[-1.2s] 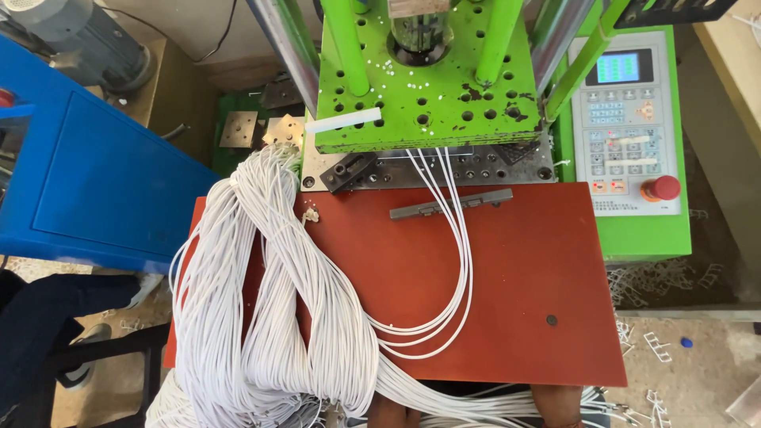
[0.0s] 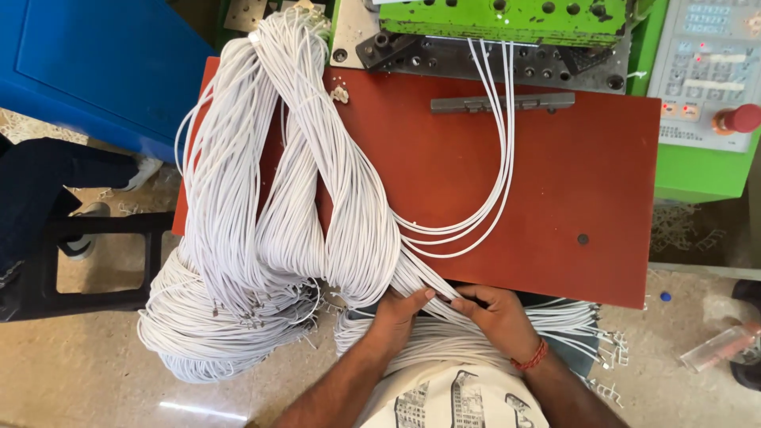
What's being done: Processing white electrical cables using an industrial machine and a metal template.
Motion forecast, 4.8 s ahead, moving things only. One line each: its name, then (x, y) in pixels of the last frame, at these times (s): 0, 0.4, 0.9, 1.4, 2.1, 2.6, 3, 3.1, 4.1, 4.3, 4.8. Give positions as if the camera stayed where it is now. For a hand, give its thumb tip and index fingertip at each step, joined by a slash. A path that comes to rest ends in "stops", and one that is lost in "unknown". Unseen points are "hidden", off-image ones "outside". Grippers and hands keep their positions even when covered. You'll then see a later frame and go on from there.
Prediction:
small bunch of white cables with metal connectors: (430, 278) (438, 280) (442, 281) (514, 309) (528, 315) (547, 344) (560, 347) (568, 342) (565, 334) (571, 330) (574, 301)
left hand: (430, 294)/(420, 262) (436, 295)/(427, 266) (433, 297)/(427, 272) (454, 389)/(444, 370) (525, 337)/(513, 336) (522, 229)/(517, 183) (546, 237)/(556, 235) (538, 235)/(554, 231) (550, 253)/(556, 229) (555, 268)/(560, 257) (439, 126)/(444, 101)
right hand: (454, 304)/(448, 297) (453, 308)/(445, 295) (461, 306)/(453, 292) (556, 358)/(554, 330) (563, 300)/(548, 267) (549, 286)/(528, 290) (529, 303)/(514, 312) (536, 298)/(521, 306) (546, 284)/(528, 298) (555, 280)/(533, 290) (580, 212)/(561, 214)

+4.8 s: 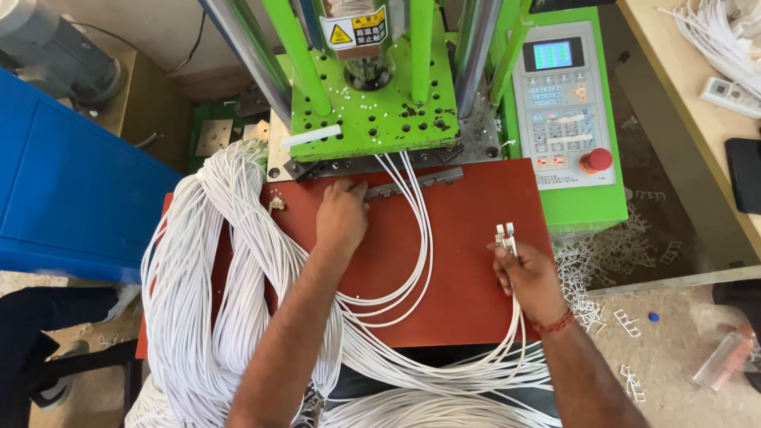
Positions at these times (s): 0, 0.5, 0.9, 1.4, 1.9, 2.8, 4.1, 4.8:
dark metal template bar: (410, 184) (467, 182) (465, 201) (455, 201) (450, 195) (447, 194) (451, 197) (453, 199)
small bunch of white cables with metal connectors: (515, 331) (507, 338) (500, 327) (486, 324) (490, 308) (486, 305) (488, 301) (489, 295)
left hand: (366, 200)/(366, 180) (448, 207)/(455, 181) (433, 235)/(434, 214) (428, 235)/(427, 220) stops
right hand: (499, 250)/(488, 253) (489, 255)/(486, 252) (469, 241)/(470, 237) (450, 230)/(462, 234) (463, 212)/(472, 209) (453, 216)/(460, 216) (466, 211)/(469, 204) (497, 192)/(497, 182)

